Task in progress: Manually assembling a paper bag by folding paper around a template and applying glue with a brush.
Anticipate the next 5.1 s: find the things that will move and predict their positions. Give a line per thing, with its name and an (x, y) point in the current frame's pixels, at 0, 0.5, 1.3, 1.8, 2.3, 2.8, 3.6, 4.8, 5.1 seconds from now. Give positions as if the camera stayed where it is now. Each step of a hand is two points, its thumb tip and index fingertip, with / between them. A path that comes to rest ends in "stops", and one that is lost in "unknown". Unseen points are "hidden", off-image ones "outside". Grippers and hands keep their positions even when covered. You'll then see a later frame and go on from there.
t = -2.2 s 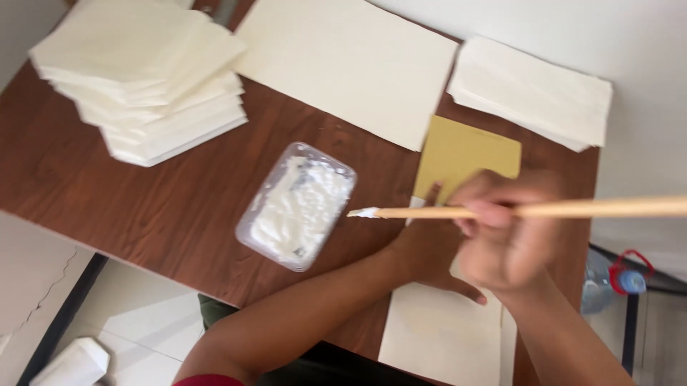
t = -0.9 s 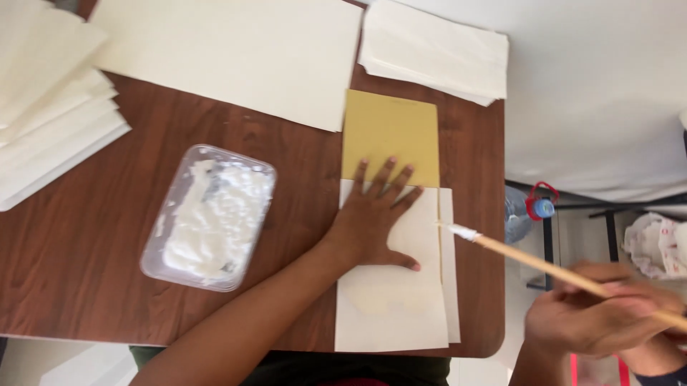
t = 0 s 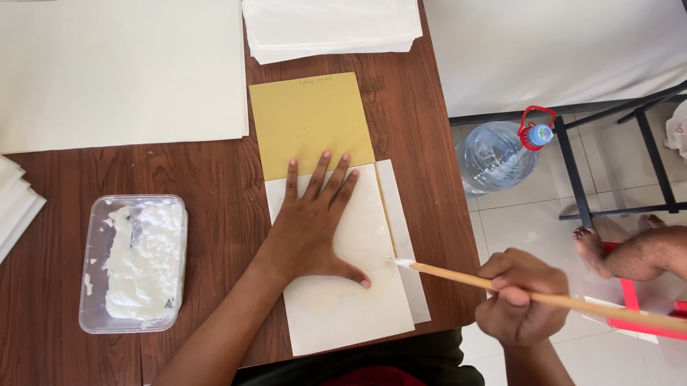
wooden glue brush: (531, 295) (509, 226) (499, 291) (505, 289) (500, 271) (168, 222) (142, 197) (524, 368) (515, 371)
left hand: (371, 291)/(355, 170) (371, 291)/(355, 172) (373, 285)/(358, 193) (374, 290)/(358, 192) (372, 289)/(358, 197) (352, 304)/(330, 203) (367, 287)/(348, 204) (373, 288)/(353, 191) (372, 288)/(351, 190)
right hand: (509, 286)/(492, 282) (468, 222)/(461, 216) (467, 280)/(460, 284) (474, 275)/(465, 278) (482, 261)/(472, 275) (99, 260)/(147, 241) (112, 214)/(154, 202) (548, 385)/(531, 366) (519, 371)/(507, 357)

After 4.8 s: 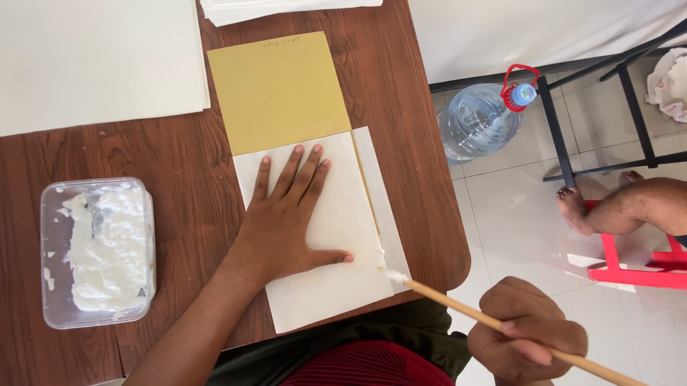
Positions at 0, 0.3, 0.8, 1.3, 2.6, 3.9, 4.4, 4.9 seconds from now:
wooden glue brush: (507, 328) (501, 331) (505, 320) (520, 318) (524, 289) (487, 351) (516, 348) (518, 323)
right hand: (531, 344)/(514, 325) (501, 331)/(490, 319) (530, 332)/(515, 318) (528, 319)/(515, 307) (504, 283)/(493, 288) (502, 367)/(495, 359) (504, 342)/(496, 338) (491, 319)/(477, 309)

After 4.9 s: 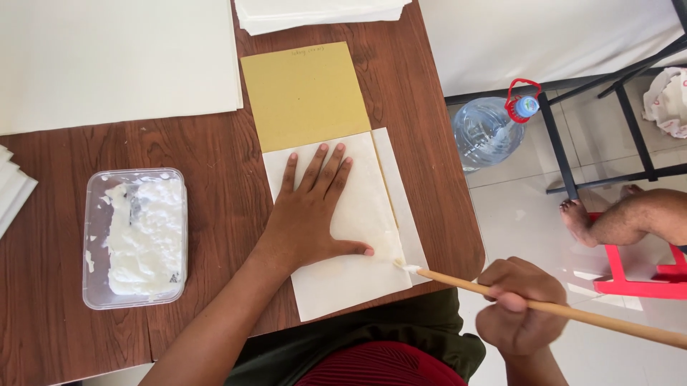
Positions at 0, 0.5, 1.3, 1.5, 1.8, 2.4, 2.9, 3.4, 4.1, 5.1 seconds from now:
wooden glue brush: (537, 305) (301, 69) (116, 193) stops
left hand: (374, 254)/(349, 157) (358, 204)/(348, 158) (352, 207)/(334, 170) (353, 217)/(343, 166) (353, 213)/(343, 159) (362, 227)/(347, 160) (366, 223)/(350, 160) (366, 218)/(349, 151) (362, 202)/(351, 151) (368, 199)/(352, 141)
right hand: (514, 294)/(498, 290) (225, 132)/(235, 120) (96, 193)/(116, 160) (340, 173)/(335, 158) (437, 271)/(441, 257) (420, 276)/(429, 239) (416, 231)/(428, 208) (403, 248)/(404, 232) (421, 182)/(391, 171) (384, 183)/(366, 154)

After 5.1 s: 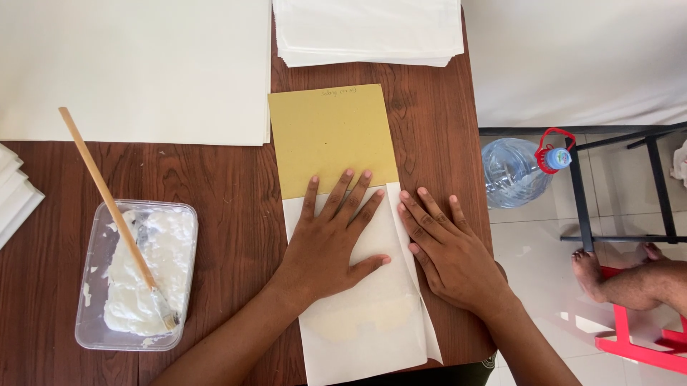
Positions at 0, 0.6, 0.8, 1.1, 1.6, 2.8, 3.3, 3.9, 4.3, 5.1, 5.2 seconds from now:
left hand: (390, 260)/(382, 194) (390, 261)/(380, 191) (389, 262)/(390, 193) (385, 263)/(387, 194) (408, 342)/(401, 278) (390, 320)/(393, 266) (389, 321)/(392, 267) (388, 320)/(391, 266) (381, 295)/(389, 256) (380, 213)/(389, 195) (379, 211)/(391, 195)
right hand: (410, 245)/(395, 209) (410, 244)/(387, 213) (417, 242)/(387, 217) (417, 258)/(397, 233) (424, 353)/(433, 339) (425, 353)/(412, 356) (428, 360)/(411, 357) (431, 373)/(410, 366) (471, 336)/(444, 323) (390, 300)/(395, 237) (387, 335)/(397, 257)

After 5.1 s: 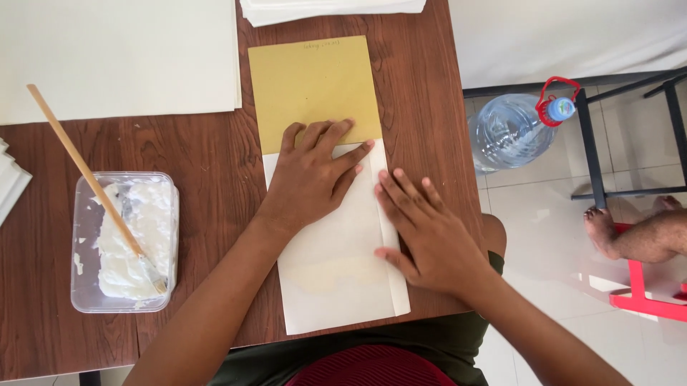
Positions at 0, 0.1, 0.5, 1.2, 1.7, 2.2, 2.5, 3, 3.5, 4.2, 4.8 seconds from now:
white folded paper bag sheet: (335, 235) (335, 235) (335, 235) (335, 235) (335, 235) (335, 257) (332, 255) (347, 250) (339, 242) (338, 259) (340, 269)
yellow cardboard template: (315, 94) (315, 94) (315, 94) (315, 94) (315, 94) (318, 119) (320, 118) (319, 122) (312, 104) (319, 128) (323, 140)
left hand: (357, 168)/(367, 149) (356, 166)/(367, 148) (355, 162)/(365, 145) (355, 162)/(366, 146) (349, 160)/(363, 146) (339, 351)/(336, 307) (327, 349)/(332, 343) (361, 339)/(364, 334) (318, 321)/(315, 284) (329, 298)/(330, 288) (334, 286)/(334, 284)
right hand: (371, 253)/(373, 190) (369, 286)/(376, 210) (361, 378)/(382, 284) (385, 331)/(402, 263) outside/(397, 368) (386, 346)/(401, 313) (386, 341)/(402, 314) (382, 323)/(380, 283) (407, 302)/(367, 265) (353, 292)/(349, 259) (364, 295)/(370, 293)

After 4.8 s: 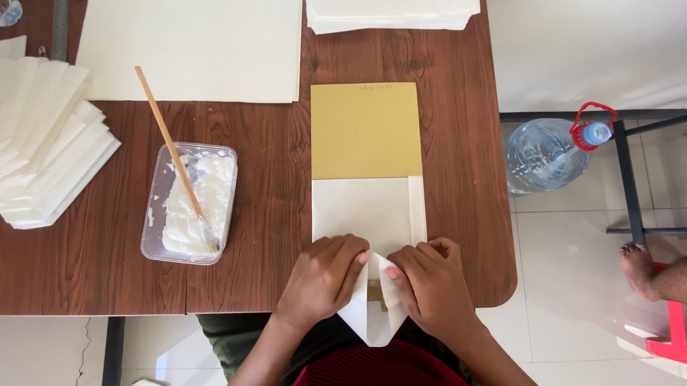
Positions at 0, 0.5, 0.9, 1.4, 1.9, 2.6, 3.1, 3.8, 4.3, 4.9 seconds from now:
white folded paper bag sheet: (370, 247) (368, 242) (369, 240) (369, 238) (368, 234) (365, 223) (367, 213) (370, 206) stops
yellow cardboard template: (366, 131) (360, 128) (362, 128) (362, 126) (370, 120) (373, 112) (359, 103) (359, 94) stops
left hand: (366, 256)/(364, 258) (364, 233)/(359, 239) (361, 235)/(354, 242) (363, 229)/(352, 221) (357, 219)/(360, 209) (357, 210)/(368, 210) (357, 219)/(371, 195) (358, 214)/(377, 183) stops
right hand: (392, 269)/(395, 273) (383, 242)/(395, 255) (385, 234)/(390, 245) (377, 231)/(390, 234) (387, 229)/(397, 228) (379, 297)/(370, 260) (391, 280)/(373, 243) (397, 339)/(386, 306) (408, 273)/(408, 232) (395, 266)/(401, 217)

